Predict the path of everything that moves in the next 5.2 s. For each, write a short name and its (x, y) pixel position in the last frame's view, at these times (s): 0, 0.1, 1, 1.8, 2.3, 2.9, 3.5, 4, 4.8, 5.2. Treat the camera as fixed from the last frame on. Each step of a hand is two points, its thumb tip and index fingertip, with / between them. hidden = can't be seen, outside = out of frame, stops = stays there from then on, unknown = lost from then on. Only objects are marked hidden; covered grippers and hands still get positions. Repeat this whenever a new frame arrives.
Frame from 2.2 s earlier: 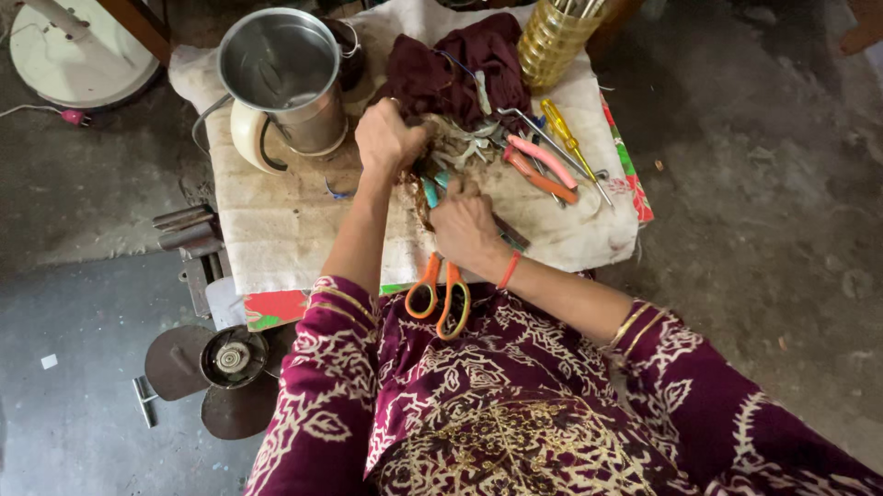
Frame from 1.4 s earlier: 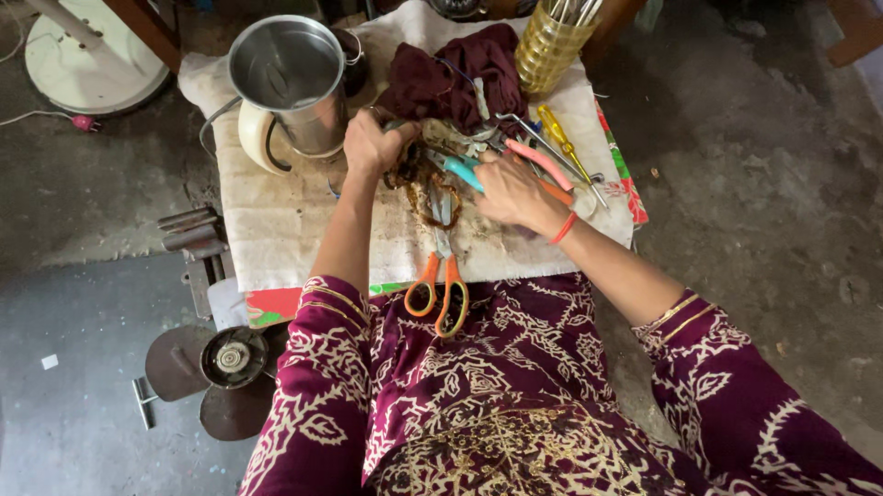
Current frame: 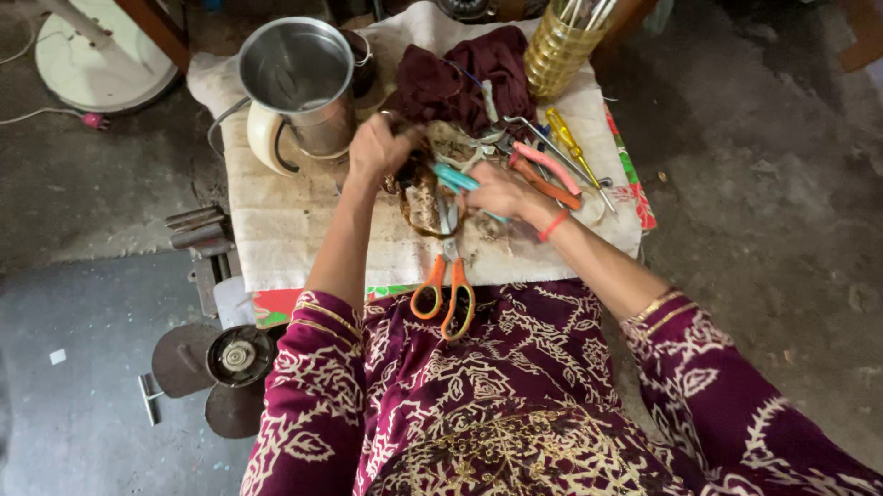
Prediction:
teal-handled pliers: (453, 178) (461, 185) (445, 87) (448, 191) (431, 184) (457, 180) (440, 194) (425, 199) (449, 167) (446, 162)
left hand: (423, 128)/(398, 118) (432, 137)/(411, 129) (424, 124)/(395, 121) (420, 125)/(393, 126) (421, 126)/(397, 121) (432, 139)/(413, 136) (419, 128)/(406, 128) (415, 135)/(398, 133) (415, 128)/(393, 127) (420, 127)/(395, 123)
right hand: (471, 203)/(472, 209) (474, 208)/(468, 209) (465, 125)/(452, 117) (486, 232)/(474, 200) (443, 211)/(455, 195) (488, 198)/(485, 190) (469, 226)/(463, 209) (452, 233)/(454, 224) (477, 194)/(479, 170) (471, 197)/(469, 172)

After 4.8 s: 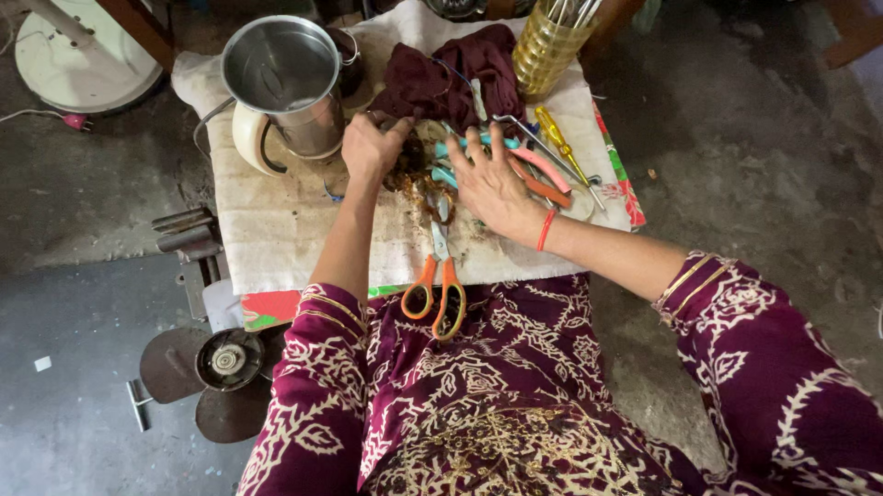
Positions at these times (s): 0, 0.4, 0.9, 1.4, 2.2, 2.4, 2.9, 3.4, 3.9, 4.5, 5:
teal-handled pliers: (444, 160) (446, 150) (434, 158) (433, 164) (457, 172) (521, 168) (500, 160) (504, 179) (509, 200) stops
round motor stator: (404, 152) (407, 150) (406, 145) (402, 150) (397, 147) (397, 145) (389, 155) (390, 156) (385, 152) (403, 153) (405, 146)
copper wire coil loop: (429, 198) (429, 198) (422, 192) (425, 199) (420, 194) (477, 187) (453, 175) (453, 181) (450, 167) (464, 153) (465, 171)
left hand: (410, 120)/(387, 119) (415, 118)/(389, 115) (409, 114)/(375, 120) (412, 118)/(392, 115) (402, 118)/(397, 119) (402, 114)/(394, 117) (390, 133)/(381, 130) (390, 128)/(376, 126) (387, 128)/(372, 125) (431, 147)/(394, 120) (401, 123)/(377, 109)
right hand: (473, 187)/(474, 162) (467, 190)/(465, 165) (456, 192)/(456, 169) (466, 186)/(465, 154) (486, 206)/(479, 178) (545, 204)/(539, 162) (522, 187)/(511, 175) (520, 199)/(518, 169) (457, 154)/(456, 146) (480, 153)/(479, 141) (482, 164)/(479, 149)

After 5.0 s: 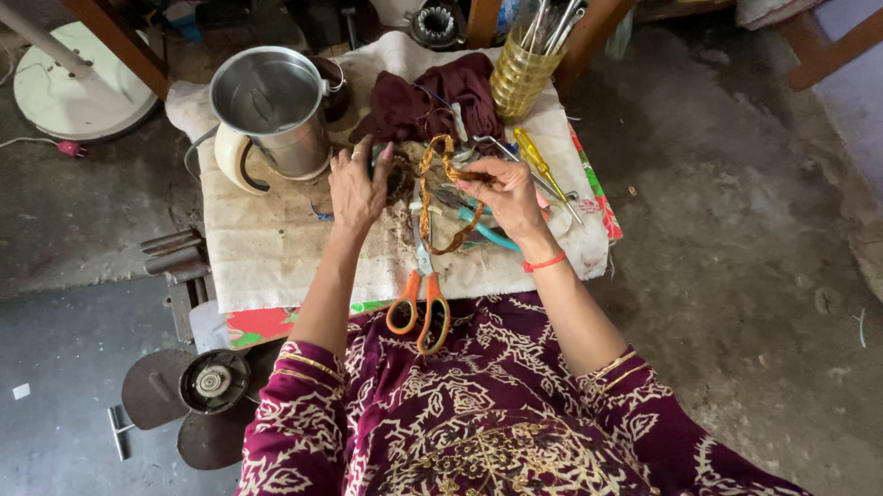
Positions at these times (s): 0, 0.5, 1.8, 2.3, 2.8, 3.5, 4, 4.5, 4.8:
copper wire coil loop: (447, 193) (448, 189) (447, 192) (459, 204) (455, 203) (427, 186) (438, 185) (422, 138) (431, 141)
left hand: (388, 149)/(365, 136) (376, 147)/(348, 136) (412, 204)/(412, 196) (439, 201)/(444, 199) (420, 195)/(436, 216) (403, 207)/(421, 220) (422, 196)/(430, 191) (446, 204)/(438, 200) (434, 213)/(440, 197)
right hand: (463, 187)/(460, 173) (467, 182)/(466, 170) (492, 148)/(497, 153) (470, 136)/(476, 145) (446, 127)/(449, 130) (456, 179)/(445, 175) (460, 171)/(460, 156) (437, 146)/(444, 153) (450, 136)/(451, 145)

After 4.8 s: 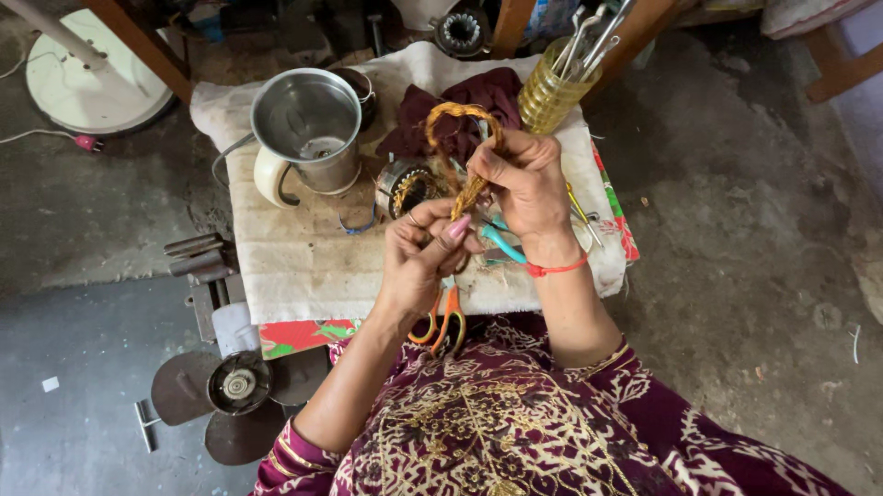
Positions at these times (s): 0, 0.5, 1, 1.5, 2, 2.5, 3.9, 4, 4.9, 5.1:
teal-handled pliers: (498, 237) (498, 237) (498, 237) (502, 217) (507, 220) (491, 235) stops
copper wire coil loop: (461, 158) (438, 190) (373, 194) (413, 212) (452, 224) (411, 221) (390, 201) (389, 210) (431, 200) (436, 195)
orange-handled scissors: (446, 300) (446, 300) (446, 300) (446, 300) (446, 300) (442, 290) (436, 291) (438, 292) (511, 289) (502, 276)
left hand: (458, 224)/(465, 209) (455, 239)/(452, 225) (371, 215)/(378, 206) (416, 233)/(412, 213) (455, 243)/(455, 235) (420, 256)/(418, 241) (393, 232)/(392, 212) (393, 235)/(392, 218) (434, 233)/(432, 213) (445, 235)/(441, 215)
right hand: (478, 154)/(478, 162) (445, 192)/(450, 195) (492, 191)/(496, 192) (500, 250)/(505, 229) (495, 247)/(505, 230) (431, 274)/(450, 250) (425, 297)/(435, 252) (431, 292)/(445, 251) (490, 274)/(484, 221) (480, 265)/(475, 241)

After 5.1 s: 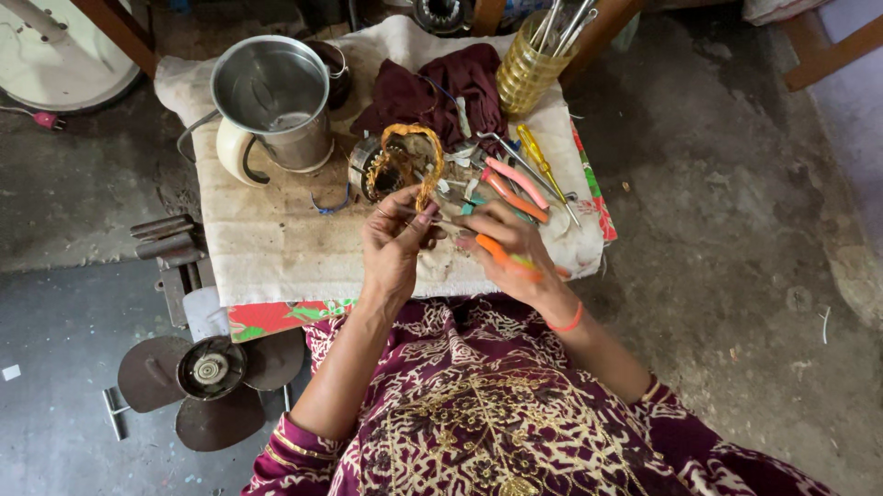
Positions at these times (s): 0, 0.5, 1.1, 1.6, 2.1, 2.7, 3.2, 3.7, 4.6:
copper wire coil loop: (418, 171) (440, 163) (445, 166) (422, 178) (432, 172) (438, 166) (428, 171) (443, 184) (432, 171)
orange-handled scissors: (488, 245) (485, 226) (533, 203) (556, 196) (471, 222) (496, 219) (491, 209) (511, 207) (473, 235)
left hand: (428, 212)/(424, 191) (439, 213)/(433, 197) (441, 217)/(434, 194) (417, 206)/(424, 188) (443, 220)/(442, 202) (443, 221)/(438, 197) (443, 223)/(441, 197) (442, 226)/(441, 199) (430, 213)/(429, 223)
right hand: (464, 242)/(459, 218) (463, 211)/(471, 206) (498, 187)/(502, 200) (525, 184)/(530, 183) (455, 211)/(466, 196) (469, 210)/(477, 197) (461, 198)/(477, 188) (483, 191)/(487, 188) (445, 229)/(456, 226)

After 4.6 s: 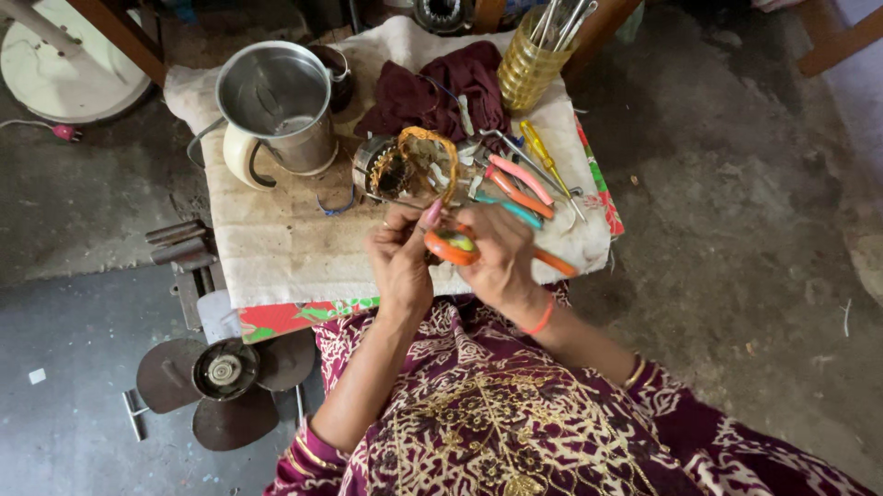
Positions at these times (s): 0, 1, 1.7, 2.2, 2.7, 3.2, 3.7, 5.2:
copper wire coil loop: (432, 169) (431, 165) (416, 163) (379, 168) (372, 169) (247, 279) (252, 266) (258, 264)
orange-handled scissors: (458, 231) (458, 207) (434, 215) (508, 172) (474, 184) stops
pink and orange-handled pliers: (515, 180) (515, 180) (515, 180) (515, 180) (515, 180) (515, 180) (515, 180) (499, 152)
left hand: (431, 211)/(430, 221) (359, 201)/(425, 193) (411, 192)/(414, 209) (396, 214)/(394, 191) (374, 218)/(370, 191) (272, 312)/(262, 277) (291, 284)/(273, 256) (387, 127)/(376, 126)
right hand: (445, 227)/(456, 224) (461, 208)/(457, 201) (449, 220)/(449, 208) (489, 162)/(494, 164) (462, 186)/(478, 166) (462, 186)/(478, 164) (460, 187)/(474, 165) (492, 179)/(501, 156)

